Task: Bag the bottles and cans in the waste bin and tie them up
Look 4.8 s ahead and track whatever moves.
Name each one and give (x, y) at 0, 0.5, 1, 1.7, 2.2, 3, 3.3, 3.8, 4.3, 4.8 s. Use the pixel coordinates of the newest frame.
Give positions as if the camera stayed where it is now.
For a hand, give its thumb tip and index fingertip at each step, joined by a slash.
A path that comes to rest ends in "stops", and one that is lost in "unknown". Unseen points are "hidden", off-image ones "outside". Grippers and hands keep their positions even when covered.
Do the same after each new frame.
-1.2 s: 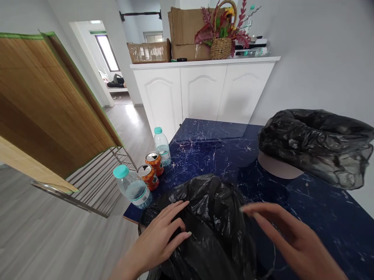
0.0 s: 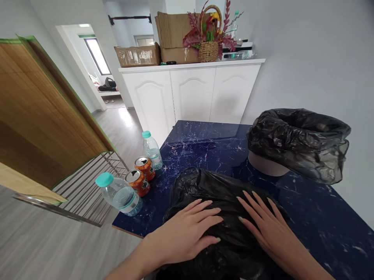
flat black garbage bag: (225, 224) (224, 222) (219, 211) (230, 217) (232, 217) (206, 228) (196, 224) (197, 217) (190, 214) (190, 214)
left hand: (219, 248)/(227, 225) (175, 267)/(193, 234) (173, 186)/(174, 179) (220, 211)/(225, 191) (200, 207)/(208, 196) (209, 264)/(214, 259) (201, 267)/(207, 261) (208, 264)/(217, 250) (168, 212)/(171, 200) (191, 224)/(198, 203)
right hand: (243, 222)/(238, 198) (264, 254)/(255, 216) (265, 243)/(253, 229) (244, 220)/(240, 197) unknown

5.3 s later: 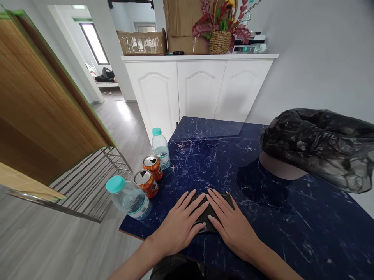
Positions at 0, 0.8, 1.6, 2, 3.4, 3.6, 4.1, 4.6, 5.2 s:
flat black garbage bag: (206, 215) (211, 213) (336, 230) (350, 233) (334, 232) stops
left hand: (203, 225)/(211, 203) (190, 212)/(194, 195) (190, 206)/(194, 194) (191, 208)/(194, 195) unknown
right hand: (211, 217)/(206, 196) (226, 217)/(227, 211) outside (307, 248)/(308, 222) (252, 228)/(251, 207) (253, 228)/(251, 207) stops

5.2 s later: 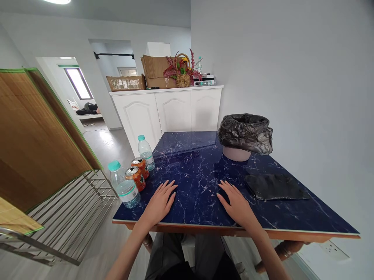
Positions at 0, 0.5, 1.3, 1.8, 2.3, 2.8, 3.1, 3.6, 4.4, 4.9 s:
mauve plastic waste bin: (237, 153) (237, 153) (237, 153) (237, 153) (237, 153) (227, 168) (199, 184) (192, 182) stops
black bin liner bag: (246, 133) (246, 133) (246, 133) (246, 133) (246, 133) (230, 147) (198, 158) (193, 155) stops
clear bottle with teal cap: (126, 187) (126, 187) (126, 187) (126, 187) (126, 187) (126, 187) (126, 187) (126, 187) (132, 151) (181, 145)
right hand: (218, 195)/(218, 184) (218, 195)/(218, 185) (219, 197)/(217, 187) (230, 143)/(232, 131) unknown

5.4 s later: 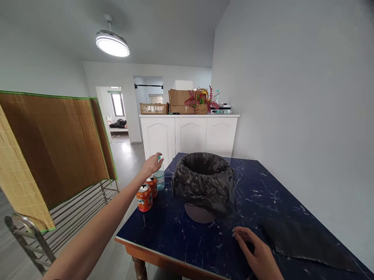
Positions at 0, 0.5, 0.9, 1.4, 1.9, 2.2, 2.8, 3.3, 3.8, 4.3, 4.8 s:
mauve plastic waste bin: (201, 210) (201, 210) (201, 210) (201, 210) (201, 210) (201, 210) (201, 210) (201, 210) (201, 210) (196, 209) (191, 231)
black bin liner bag: (205, 183) (205, 183) (205, 183) (205, 183) (205, 183) (205, 183) (205, 183) (205, 183) (205, 183) (199, 181) (198, 197)
clear bottle with teal cap: (159, 173) (182, 143) (189, 170) (189, 170) (189, 170) (189, 170) (189, 170) (189, 170) (189, 170) (185, 170) (187, 186)
orange soda can: (144, 198) (144, 198) (144, 198) (144, 198) (144, 198) (144, 198) (144, 200) (193, 151) (202, 165) (194, 165) (190, 177)
orange soda can: (152, 187) (152, 187) (152, 187) (152, 187) (169, 146) (206, 162) (213, 172) (213, 172) (212, 177) (211, 181) (210, 185)
left hand: (166, 156)/(163, 156) (180, 134)/(179, 126) (179, 150)/(186, 145) (159, 182)/(153, 174) (169, 148)/(158, 135) (199, 153)/(188, 134) (150, 202)/(151, 187) (200, 158)/(188, 134) (182, 161)/(184, 159) (185, 170)/(182, 171) (189, 188)/(181, 186)

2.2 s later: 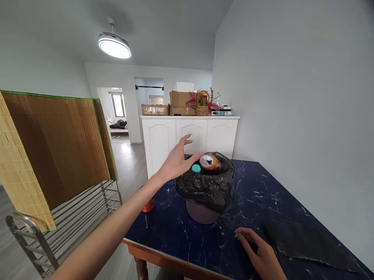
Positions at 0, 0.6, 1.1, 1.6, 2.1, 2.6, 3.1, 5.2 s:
mauve plastic waste bin: (203, 210) (203, 210) (203, 210) (203, 210) (199, 208) (196, 228) (186, 222) (186, 222)
black bin liner bag: (205, 183) (205, 183) (205, 183) (205, 183) (202, 180) (202, 196) (199, 199) (208, 183)
clear bottle with teal cap: (196, 170) (196, 170) (196, 170) (196, 170) (190, 169) (192, 185) (192, 187) hidden
orange soda can: (148, 205) (147, 199) (197, 151) (205, 165) (197, 165) (194, 177) (192, 178) hidden
orange soda can: (209, 162) (216, 172) (216, 172) (214, 176) (213, 181) (212, 185) (212, 187) hidden
left hand: (203, 153)/(191, 134) (153, 202)/(154, 187) (203, 157)/(192, 134) (185, 160)/(187, 159) (188, 169)/(185, 170) (193, 186)/(185, 185) (163, 174)/(163, 171) unknown
right hand: (238, 234)/(236, 234) (238, 235)/(236, 233) (238, 234)/(235, 234) (238, 234)/(235, 234) (238, 234)/(236, 234) (238, 236)/(236, 235) (235, 228)/(232, 225) (241, 204)/(233, 188)

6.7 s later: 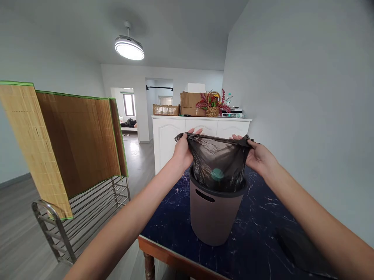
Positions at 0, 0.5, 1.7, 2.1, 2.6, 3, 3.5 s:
black bin liner bag: (217, 162) (218, 156) (146, 211) (164, 200) (173, 204) (165, 221) (177, 210)
left hand: (187, 134)/(194, 128) (194, 134)/(197, 128) (131, 128)/(119, 130) (153, 147)/(153, 156) (170, 158)/(167, 169) (182, 185)/(185, 189) (173, 193)/(172, 178)
right hand: (246, 140)/(240, 133) (241, 123)/(239, 116) (195, 115)/(188, 125) (170, 180)/(169, 183) (178, 167)/(181, 166) (160, 185)/(162, 181) (175, 164)/(176, 183)

